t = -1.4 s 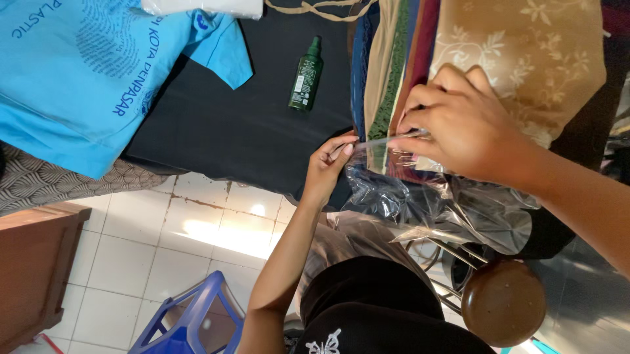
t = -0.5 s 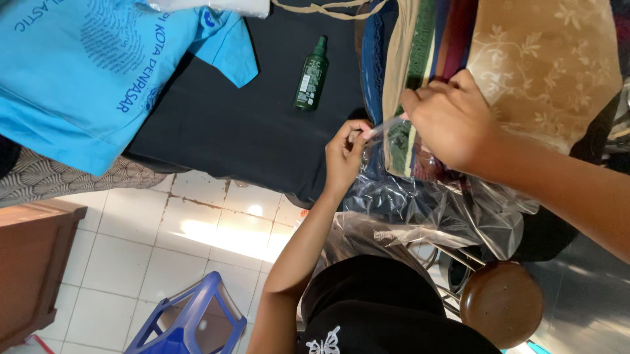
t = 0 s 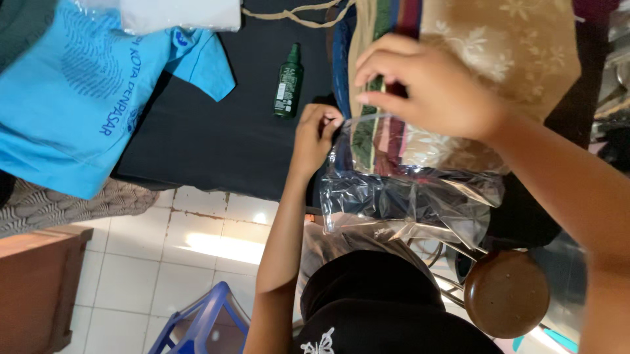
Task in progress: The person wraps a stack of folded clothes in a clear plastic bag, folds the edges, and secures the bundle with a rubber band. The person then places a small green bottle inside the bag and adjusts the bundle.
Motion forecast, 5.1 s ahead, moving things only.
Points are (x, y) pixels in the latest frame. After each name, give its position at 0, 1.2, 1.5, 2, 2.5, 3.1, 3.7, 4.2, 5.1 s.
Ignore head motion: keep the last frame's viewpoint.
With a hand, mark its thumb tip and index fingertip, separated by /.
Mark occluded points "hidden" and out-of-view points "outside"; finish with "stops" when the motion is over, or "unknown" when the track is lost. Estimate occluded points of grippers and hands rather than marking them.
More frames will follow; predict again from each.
clear plastic bag: (408, 182) (432, 177) (444, 171) (433, 167) (457, 173) (443, 176) (444, 188) (442, 179) (393, 174)
left hand: (338, 119)/(338, 114) (537, 121)/(528, 120) (524, 125)/(517, 124) (572, 98)/(580, 73) (421, 110)/(421, 100) (401, 110)/(398, 101) (499, 131)/(514, 115) (519, 144)/(520, 129) (470, 146)/(468, 140)
right hand: (367, 104)/(366, 91) (494, 159)/(499, 150) (506, 144)/(515, 144) (504, 123)/(516, 115) (506, 123)/(504, 114) (488, 106)/(498, 98) (481, 86)/(492, 71) (471, 160)/(473, 153) (446, 162)/(449, 150)

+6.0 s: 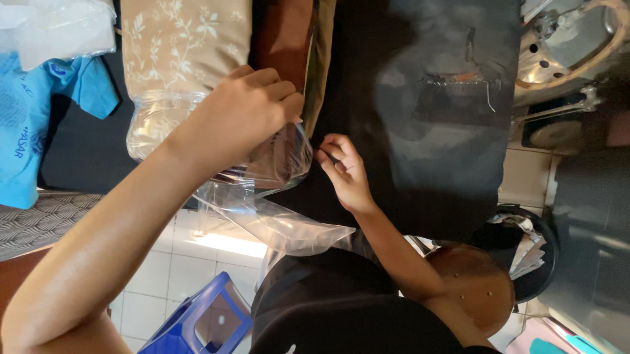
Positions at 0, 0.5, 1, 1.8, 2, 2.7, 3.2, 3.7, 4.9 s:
clear plastic bag: (251, 172) (238, 174) (237, 173) (244, 177) (243, 175) (231, 184) (215, 189) (209, 185) (208, 193)
left hand: (275, 118)/(286, 109) (268, 107)/(261, 99) (257, 109)/(266, 98) (286, 106)/(289, 95) (282, 104)/(292, 88) (223, 82)/(207, 66) (155, 114)/(157, 99) (153, 97)/(142, 89) (183, 124)/(181, 117)
right hand: (318, 157)/(321, 143) (304, 162)/(304, 148) (310, 151)/(309, 149) (315, 143)/(318, 138) (317, 131)/(319, 130) (308, 125)/(307, 114) (289, 124)/(295, 118) (292, 105)/(295, 105) (155, 136)/(166, 119)

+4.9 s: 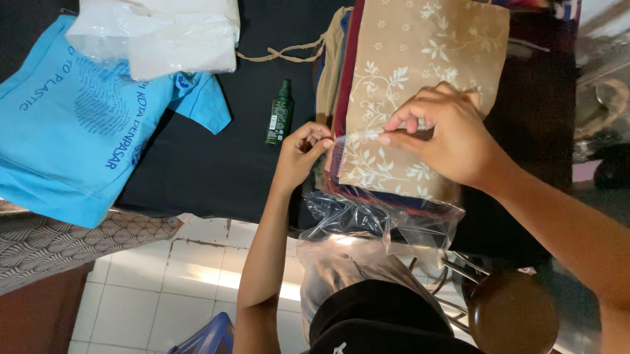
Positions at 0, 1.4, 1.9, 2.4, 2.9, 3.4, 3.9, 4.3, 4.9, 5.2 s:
left hand: (330, 141)/(329, 135) (313, 144)/(319, 146) (325, 155)/(332, 147) (330, 157)/(330, 150) (336, 154)/(342, 151) (336, 150)/(344, 148) (338, 148)/(336, 147) (336, 139)/(333, 138) (319, 130)/(318, 121) (372, 134)/(383, 125)
right hand: (385, 146)/(394, 133) (343, 128)/(343, 122) (340, 154)/(353, 144) (346, 132)/(345, 130) (354, 133)/(356, 127) (341, 137)/(345, 131) (344, 130)/(332, 125) (353, 122)/(349, 117) (331, 112)/(334, 95) (455, 133)/(465, 134)

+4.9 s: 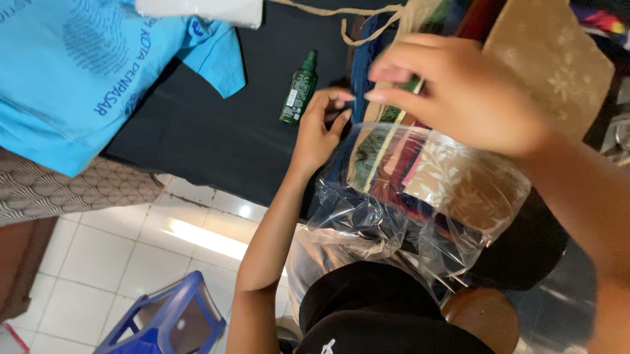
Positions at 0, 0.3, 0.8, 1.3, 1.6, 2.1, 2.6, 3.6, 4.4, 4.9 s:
clear plastic bag: (413, 202) (421, 202) (446, 200) (450, 197) (451, 195) (437, 200) (422, 189) (433, 190) (427, 185) (446, 190)
left hand: (348, 114)/(350, 104) (423, 133)/(438, 126) (443, 136)/(453, 127) (439, 124)/(439, 118) (432, 96)/(444, 92) (390, 127)/(391, 116) (377, 116)/(377, 114) (415, 104)/(416, 100) (390, 107)/(390, 105) (413, 106)/(417, 100)
right hand: (386, 101)/(394, 81) (512, 149)/(522, 152) (519, 167)/(526, 158) (531, 148)/(545, 147) (538, 136)/(549, 138) (492, 151)/(497, 137) (479, 121)/(480, 116) (476, 102)/(487, 100) (473, 99)/(488, 94) (470, 98)/(488, 86)

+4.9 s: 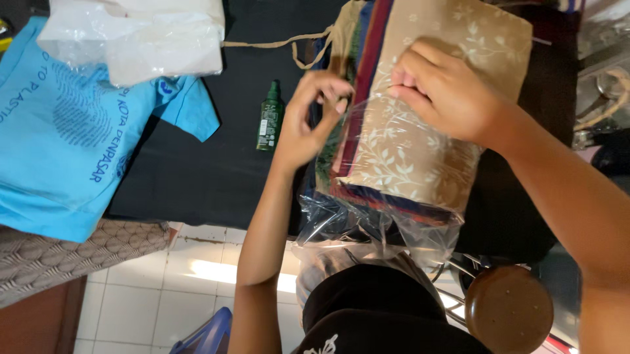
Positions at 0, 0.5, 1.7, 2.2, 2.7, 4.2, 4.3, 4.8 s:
clear plastic bag: (384, 185) (411, 187) (403, 194) (397, 190) (393, 191) (402, 192) stops
left hand: (347, 112)/(347, 106) (419, 128)/(420, 117) (449, 132)/(453, 119) (446, 117)/(484, 97) (432, 114)/(470, 100) (470, 150)/(486, 136) (470, 149)/(488, 135) (453, 137)/(475, 125)
right hand: (393, 94)/(404, 81) (484, 142)/(491, 143) (473, 146)/(477, 145) (457, 154)/(459, 148) (473, 144)/(480, 146) (422, 178)/(430, 170) (421, 178)/(422, 171) (416, 178)/(422, 168)

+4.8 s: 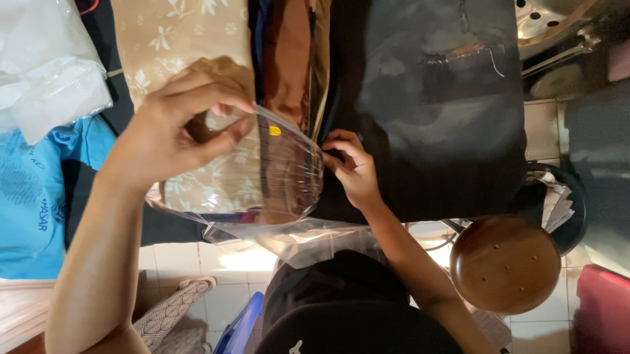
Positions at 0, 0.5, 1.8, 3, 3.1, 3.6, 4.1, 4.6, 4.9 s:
clear plastic bag: (256, 189) (250, 189) (247, 175) (216, 181) (215, 183) (214, 185) (215, 187) (233, 191) (252, 189)
left hand: (245, 130)/(252, 112) (242, 120)/(236, 103) (239, 80)/(238, 74) (289, 144)/(287, 121) (291, 145)/(287, 118) (289, 144)/(281, 109) (289, 143)/(286, 114) (297, 131)/(292, 107) (319, 113)/(324, 103)
right hand: (322, 160)/(324, 148) (311, 158)/(316, 151) (314, 127)/(317, 124) (298, 143)/(295, 136) (292, 151)/(290, 144) (291, 155)/(292, 150) (302, 148)/(301, 146) (317, 126)/(304, 123) (332, 115)/(326, 108)

